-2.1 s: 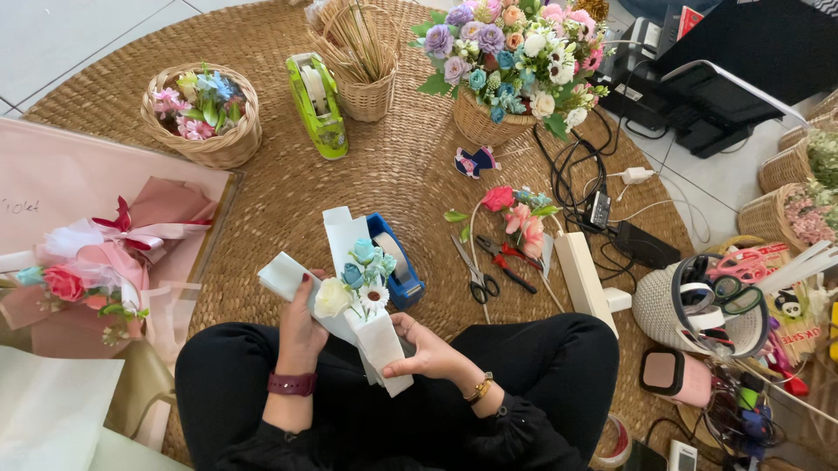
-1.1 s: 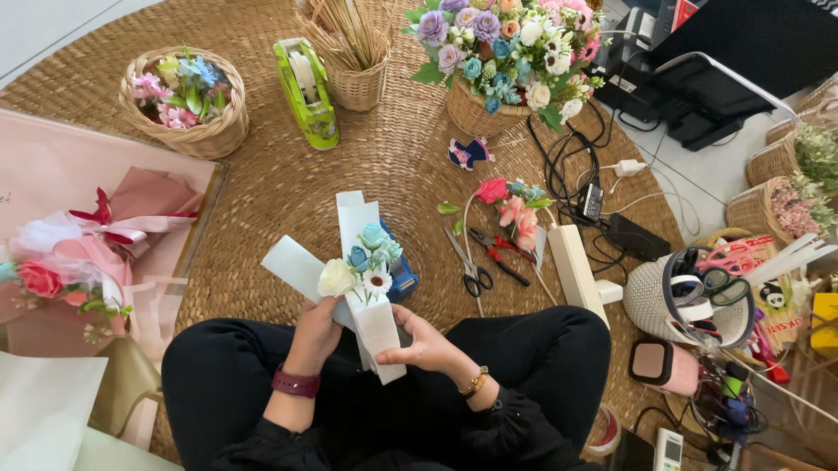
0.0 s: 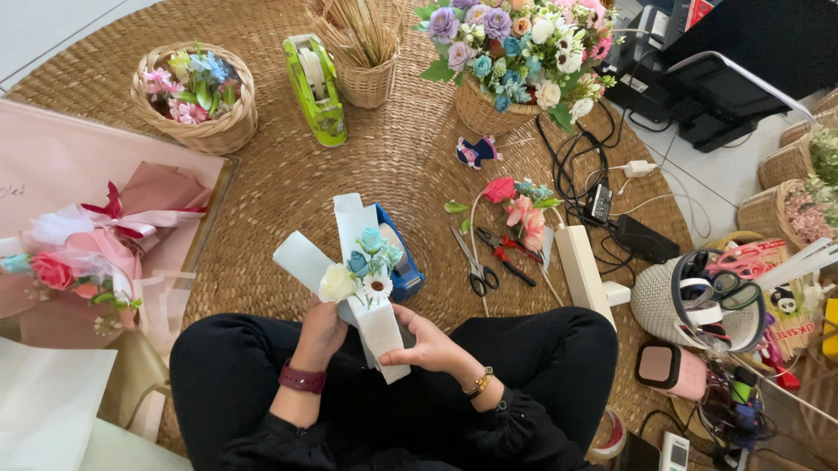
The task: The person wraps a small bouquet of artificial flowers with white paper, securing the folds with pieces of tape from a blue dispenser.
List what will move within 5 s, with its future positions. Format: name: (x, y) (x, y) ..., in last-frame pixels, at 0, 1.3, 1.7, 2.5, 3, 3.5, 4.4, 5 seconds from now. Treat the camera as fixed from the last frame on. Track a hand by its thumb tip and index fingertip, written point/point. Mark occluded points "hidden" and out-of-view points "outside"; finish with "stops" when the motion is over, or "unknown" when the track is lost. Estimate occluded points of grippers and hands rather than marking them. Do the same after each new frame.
small bouquet of blue and cream flowers on a white base: (368, 292) (369, 289) (388, 275) (406, 275) (444, 252) (444, 290) (425, 287) (420, 290)
folded white wrapping paper: (310, 268) (312, 266) (337, 247) (342, 247) (349, 320) (329, 263) (359, 248) (373, 243)
left hand: (348, 285)/(348, 272) (341, 283)/(356, 272) (367, 295)/(370, 273) (357, 286)/(365, 273) (340, 318)/(350, 313) (327, 295)/(332, 268) (385, 296)/(393, 263) (389, 299)/(408, 274)
right hand: (384, 371)/(377, 312) (388, 367)/(385, 311) (388, 357)/(393, 302) (394, 354)/(401, 302) (425, 336)/(444, 285) (434, 394)/(432, 331) (418, 389)/(419, 318) (425, 398)/(423, 338)

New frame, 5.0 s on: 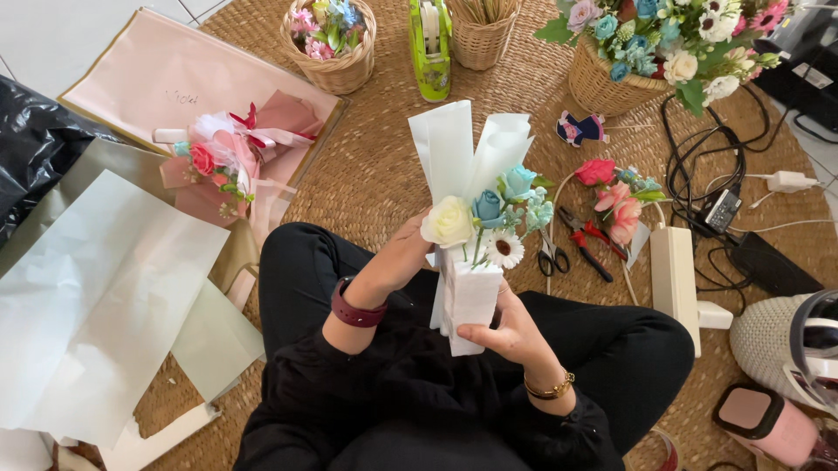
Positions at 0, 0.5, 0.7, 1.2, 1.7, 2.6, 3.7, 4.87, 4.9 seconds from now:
small bouquet of blue and cream flowers on a white base: (482, 235) (497, 227) (505, 234) (508, 231) (481, 236) (530, 226) (513, 247) (509, 236) (513, 233)
folded white wrapping paper: (445, 170) (445, 169) (442, 172) (453, 170) (421, 181) (432, 196) (442, 179) (431, 178) (424, 178)
left hand: (447, 221)/(472, 211) (453, 223)/(474, 213) (462, 213)/(484, 211) (461, 238)/(467, 202) (442, 186)/(452, 173) (461, 238)/(471, 193) (454, 224)/(443, 212) (447, 223)/(469, 213) (443, 218)/(466, 214)
right hand: (462, 335)/(474, 282) (469, 327)/(487, 280) (468, 322)/(485, 274) (467, 321)/(490, 273) (458, 333)/(480, 274) (490, 326)/(510, 265) (479, 346)/(481, 291) (479, 337)/(482, 284) (482, 338)/(484, 284)

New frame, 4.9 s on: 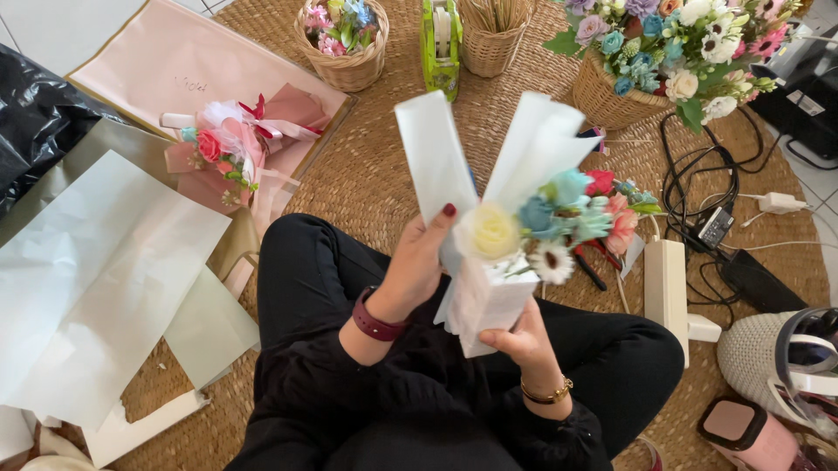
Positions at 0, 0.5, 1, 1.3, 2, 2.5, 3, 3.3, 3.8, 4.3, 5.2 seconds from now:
small bouquet of blue and cream flowers on a white base: (519, 235) (539, 255) (535, 252) (513, 241) (540, 254) (468, 218) (421, 169) (462, 177) (476, 189) stops
folded white wrapping paper: (436, 177) (459, 207) (466, 202) (445, 189) (396, 194) (296, 180) (326, 182) (362, 194) (392, 202) (397, 205) (412, 222)
left hand: (452, 216)/(474, 214) (464, 246)/(464, 247) (463, 251)/(480, 234) (472, 245)/(476, 212) (432, 199)/(436, 195) (324, 171)/(322, 160) (344, 177)/(342, 168) (380, 185)/(381, 178) (413, 193)/(417, 190) (417, 197)/(423, 197) (431, 203)/(422, 199)
right hand: (483, 337)/(487, 285) (524, 353)/(490, 287) (508, 356)/(496, 301) (474, 338)/(481, 286) (475, 347)/(486, 279) (467, 308)/(481, 256) (409, 210)/(423, 200) (449, 195)/(462, 190) (405, 249)/(406, 241) (417, 253)/(417, 262) (431, 250)/(430, 256)

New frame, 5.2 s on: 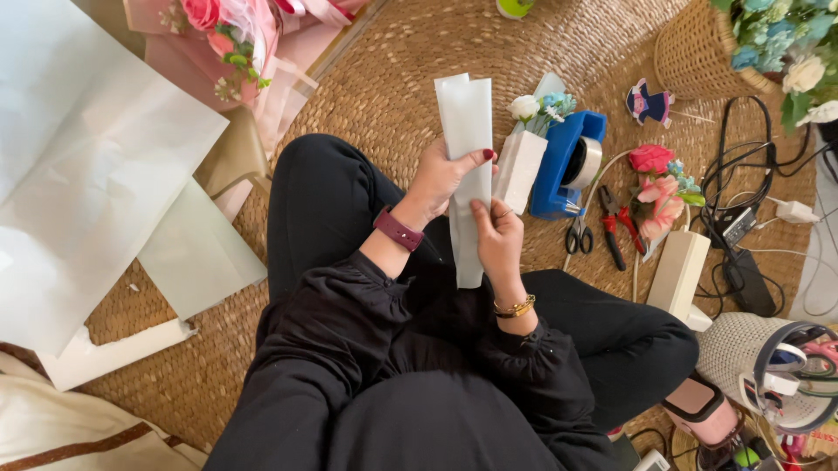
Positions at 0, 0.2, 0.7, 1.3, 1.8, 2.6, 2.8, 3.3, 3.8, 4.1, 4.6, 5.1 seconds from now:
small bouquet of blue and cream flowers on a white base: (530, 140) (530, 140) (530, 140) (530, 140) (530, 140) (530, 140) (530, 140) (530, 140) (534, 141) (525, 136) (587, 107) (588, 133)
folded white wrapping paper: (467, 173) (475, 171) (491, 200) (568, 276) (624, 271) (596, 274) (579, 268) (544, 271) (440, 188) (457, 192) (483, 114) (543, 64)
left hand: (504, 159)/(488, 149) (504, 169)/(502, 158) (520, 210)/(522, 195) (571, 299)/(598, 289) (595, 316)/(599, 291) (550, 327)/(571, 324) (562, 308)/(565, 289) (539, 292)/(540, 296) (459, 211)/(456, 213) (474, 212)/(472, 213) (495, 154)/(494, 140) (546, 145)/(564, 114)
right hand: (479, 209)/(476, 214) (478, 208)/(478, 209) (506, 203)/(529, 189) (611, 264)/(604, 272) (672, 259)/(672, 255) (655, 241)/(672, 230) (621, 244)/(639, 237) (614, 237)/(622, 234) (499, 197)/(546, 178) (491, 187)/(529, 180) (538, 232)/(597, 220) (529, 265)/(596, 255)

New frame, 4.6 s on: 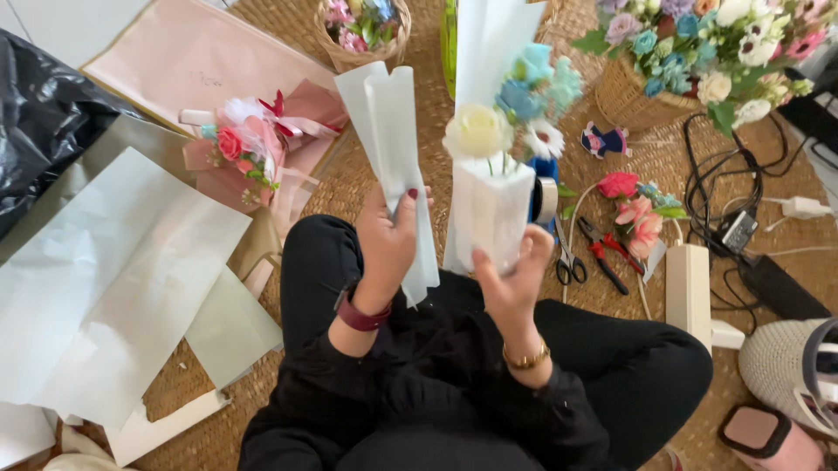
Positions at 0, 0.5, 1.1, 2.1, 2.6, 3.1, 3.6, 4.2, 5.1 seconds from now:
small bouquet of blue and cream flowers on a white base: (500, 154) (501, 174) (510, 179) (509, 186) (530, 214) (546, 236) (545, 237) (529, 224) (525, 233)
folded white wrapping paper: (395, 173) (418, 131) (465, 109) (467, 104) (496, 126) (515, 147) (511, 147) (491, 139) (496, 142)
left hand: (410, 198)/(411, 190) (439, 183)/(451, 160) (455, 180)/(467, 138) (512, 287)/(500, 175) (529, 309)/(513, 190) (532, 327)/(506, 199) (517, 333)/(485, 174) (515, 321)/(482, 179) (531, 317)/(491, 192)
right hand: (477, 257)/(520, 237) (468, 284)/(519, 265) (466, 286)/(535, 249) (469, 331)/(553, 233) (484, 322)/(503, 264) (529, 263)/(486, 266) (529, 327)/(508, 284) (477, 322)/(496, 272) (474, 332)/(488, 301)

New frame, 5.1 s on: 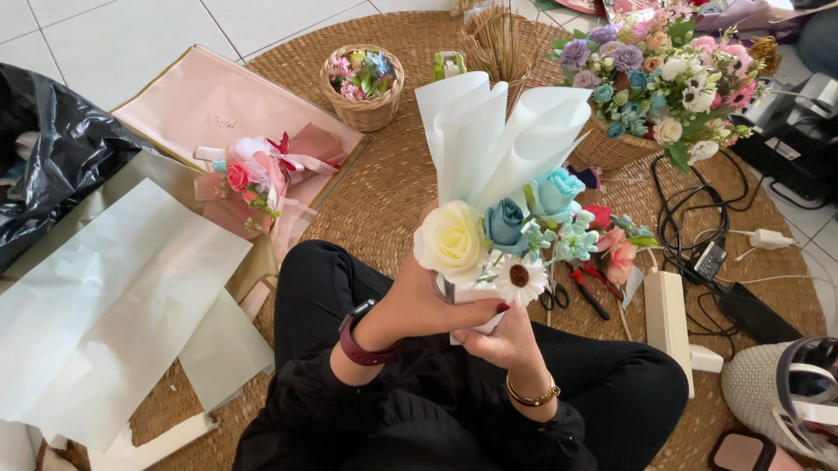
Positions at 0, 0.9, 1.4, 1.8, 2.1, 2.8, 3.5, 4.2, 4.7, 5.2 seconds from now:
small bouquet of blue and cream flowers on a white base: (495, 246) (482, 218) (433, 228) (424, 242) (415, 244) (462, 239) (471, 247) (466, 248) (436, 221) (428, 228)
folded white wrapping paper: (462, 164) (457, 144) (472, 186) (469, 200) (442, 226) (430, 211) (507, 266) (500, 261) (454, 221) (453, 229)
left hand: (497, 314)/(460, 205) (491, 302)/(477, 227) (472, 275)/(477, 249) (463, 278)/(467, 253) (444, 301)/(460, 263) (475, 292)/(476, 255) (487, 334)/(470, 281) (484, 321)/(470, 282) (463, 266)/(460, 257) (461, 266)/(450, 260)
right hand: (450, 336)/(464, 308) (460, 318)/(501, 259) (479, 280)/(484, 251) (445, 333)/(477, 274) (476, 324)/(464, 306) (457, 313)/(470, 275) (502, 292)/(519, 285) (518, 268)/(510, 265) (533, 256)/(542, 266) (529, 238)/(530, 246)

